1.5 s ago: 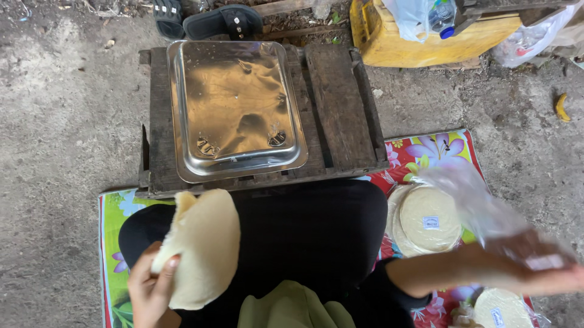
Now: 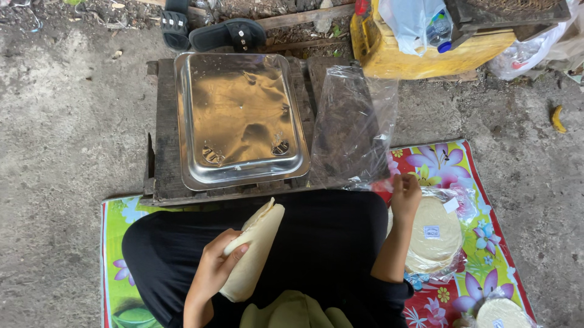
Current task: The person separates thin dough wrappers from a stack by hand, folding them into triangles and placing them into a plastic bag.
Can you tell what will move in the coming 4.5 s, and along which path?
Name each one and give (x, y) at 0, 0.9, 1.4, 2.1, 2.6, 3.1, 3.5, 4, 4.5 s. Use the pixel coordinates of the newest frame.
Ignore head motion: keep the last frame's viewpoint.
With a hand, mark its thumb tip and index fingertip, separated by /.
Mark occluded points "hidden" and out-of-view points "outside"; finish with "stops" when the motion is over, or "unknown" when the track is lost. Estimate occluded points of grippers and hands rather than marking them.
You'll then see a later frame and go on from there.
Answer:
thick stack of round dough wrappers: (252, 250) (275, 243) (285, 240) (209, 260) stops
thin stack of round dough wrappers: hidden hidden hidden (341, 238) (293, 236) (287, 232) (287, 227) (285, 238) (288, 239)
single round dough wrapper: hidden hidden hidden hidden hidden hidden hidden (293, 219) (355, 201)
left hand: (248, 246)/(249, 240) (286, 243)/(283, 242) (259, 245)/(256, 243) (161, 265)/(145, 264) (250, 232)/(274, 224) (248, 231)/(278, 226) (247, 231)/(276, 222) (251, 232)/(274, 227) (255, 234)/(269, 229)
right hand: (398, 177)/(400, 177) (292, 255)/(283, 235) (319, 231)/(314, 234) (381, 232)/(371, 225) (341, 219)/(339, 217) (268, 280)/(269, 253) (284, 261)/(283, 256) (317, 223)/(313, 227) (397, 169)/(392, 171)

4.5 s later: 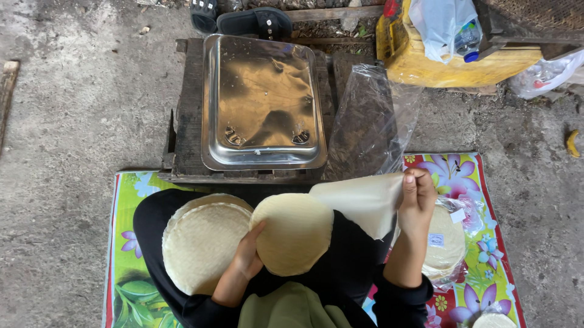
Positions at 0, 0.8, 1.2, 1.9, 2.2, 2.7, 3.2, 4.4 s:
single round dough wrapper: (365, 200) (379, 123) (377, 131) (370, 146) stops
left hand: (260, 224)/(273, 222) (262, 224)/(275, 223) (262, 223)/(274, 222) (269, 235)/(276, 240) (278, 245)/(280, 245) (291, 254)/(286, 245) (279, 243)/(275, 245) (276, 238)/(275, 244)
right hand: (410, 174)/(405, 175) (361, 135)/(361, 131) (358, 148)/(362, 144) (281, 256)/(287, 247) (281, 253)/(286, 249) (295, 241)/(292, 243) (301, 235)/(298, 238) (294, 239)/(294, 243)

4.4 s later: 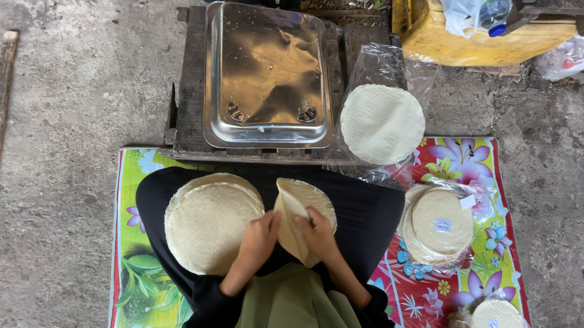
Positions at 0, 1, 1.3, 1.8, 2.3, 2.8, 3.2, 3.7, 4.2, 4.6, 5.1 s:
thin stack of round dough wrappers: (302, 219) (233, 220) (235, 214) stops
single round dough wrapper: hidden (326, 213) (299, 205) (303, 208) (304, 210) (304, 210) (306, 211) (299, 208) (302, 221) (300, 221) (302, 228)
left hand: (279, 215)/(278, 221) (201, 212)/(180, 209) (295, 224)/(292, 213) (289, 216)/(292, 215) (300, 227)/(298, 216) (296, 225)/(294, 223) (290, 217)/(288, 210) (276, 207)/(277, 206) (297, 226)/(296, 221) (295, 221)/(296, 217) (286, 216)/(298, 221)
right hand: (297, 217)/(297, 221) (357, 205)/(355, 201) (291, 229)/(295, 213) (297, 223)/(297, 215) (304, 221)/(302, 224) (303, 220)/(300, 224) (311, 214)/(309, 216) (318, 216)/(316, 213) (310, 218)/(308, 211) (302, 222)/(302, 223) (320, 210)/(310, 210)

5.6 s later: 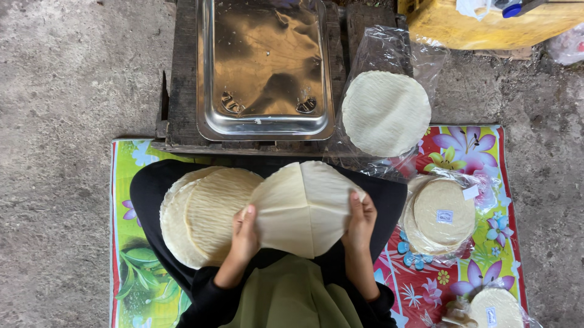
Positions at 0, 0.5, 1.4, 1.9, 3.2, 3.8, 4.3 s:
single round dough wrapper: (330, 206) (420, 216) (389, 112) (388, 118) stops
single round dough wrapper: (278, 210) (196, 234) (220, 209) (228, 211) (240, 210) (281, 233) (337, 192)
left hand: (251, 208)/(258, 225) (127, 230)/(150, 203) (197, 206)/(209, 187) (211, 205)/(218, 181) (230, 208)/(234, 184) (275, 244)/(288, 224) (295, 193)/(295, 186)
right hand: (356, 193)/(348, 194) (474, 214)/(468, 207) (372, 126)/(373, 121) (360, 137)/(363, 136) (346, 115)/(351, 114) (309, 219)/(301, 210) (359, 194)/(363, 188)

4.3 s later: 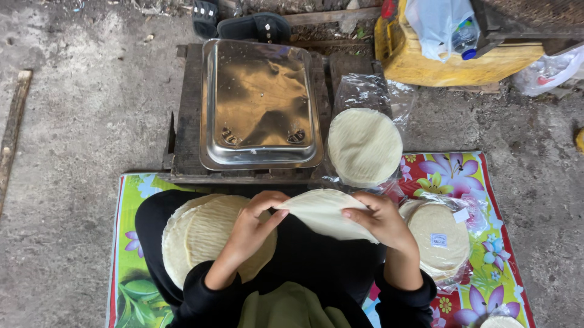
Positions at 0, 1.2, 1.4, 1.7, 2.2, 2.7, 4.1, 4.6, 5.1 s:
thin stack of round dough wrappers: (228, 239) (228, 239) (228, 239) (233, 235) (222, 248) (246, 246) (251, 245) (256, 245) (269, 248)
single round dough wrapper: (327, 214) (365, 146) (360, 147) stops
left hand: (285, 213)/(284, 207) (342, 113)/(342, 106) (330, 136)/(328, 126) (205, 213)/(203, 207) (197, 233)/(192, 231) (258, 250)/(255, 245) (254, 244)/(251, 244) (261, 243)/(258, 241) (259, 238)/(260, 245)
right hand: (346, 214)/(349, 209) (391, 120)/(393, 117) (388, 135)/(395, 122) (402, 164)/(406, 157) (290, 226)/(287, 224) (265, 242)/(264, 245) (268, 243)/(266, 242) (275, 237)/(267, 230) (285, 233)/(281, 235)

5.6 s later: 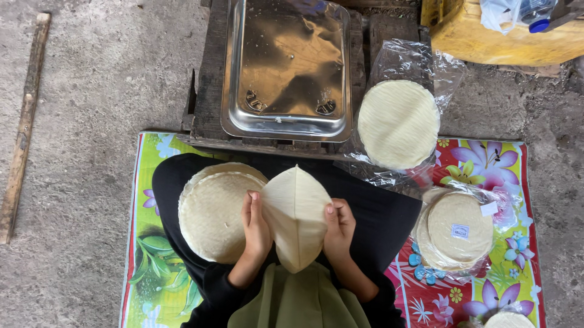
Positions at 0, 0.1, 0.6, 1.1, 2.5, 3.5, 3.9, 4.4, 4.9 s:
thin stack of round dough wrappers: (296, 217) (297, 211) (312, 211) (325, 209) stops
single round dough wrapper: hidden hidden (214, 212) (309, 249) (411, 118) (405, 120) stops
left hand: (253, 195)/(264, 200) (250, 193)/(260, 202) (159, 193)/(173, 190) (297, 282)/(306, 275) (377, 115)/(371, 116) (319, 205)/(318, 203) (319, 210)/(319, 201) (311, 205)/(309, 203) (317, 206)/(314, 203)
right hand: (330, 206)/(322, 207) (338, 203)/(332, 204) (350, 202)/(351, 202) (313, 250)/(316, 198) (444, 112)/(459, 96) (323, 203)/(318, 209) (323, 205)/(316, 207) (324, 207)/(319, 210) (321, 205)/(317, 211)

